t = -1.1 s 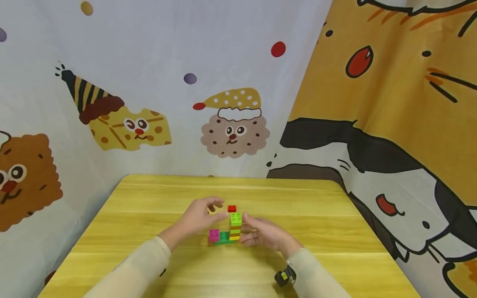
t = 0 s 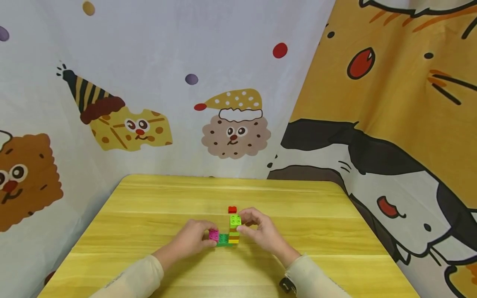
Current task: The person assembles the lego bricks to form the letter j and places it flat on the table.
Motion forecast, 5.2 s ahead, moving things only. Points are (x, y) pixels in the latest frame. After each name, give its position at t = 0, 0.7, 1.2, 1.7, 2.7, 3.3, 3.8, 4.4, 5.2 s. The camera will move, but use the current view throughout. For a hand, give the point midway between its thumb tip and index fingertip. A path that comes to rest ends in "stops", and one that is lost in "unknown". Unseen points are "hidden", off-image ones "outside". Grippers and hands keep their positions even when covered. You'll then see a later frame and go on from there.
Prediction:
multicolored J-shaped lego assembly: (231, 235) (235, 251) (238, 249) stops
left hand: (218, 240) (224, 260) (228, 259) (230, 256) (230, 256) (230, 257) (218, 241) (222, 249) (224, 249)
right hand: (239, 222) (242, 228) (243, 226) (243, 226) (243, 225) (243, 225) (249, 217) (235, 204) (239, 211)

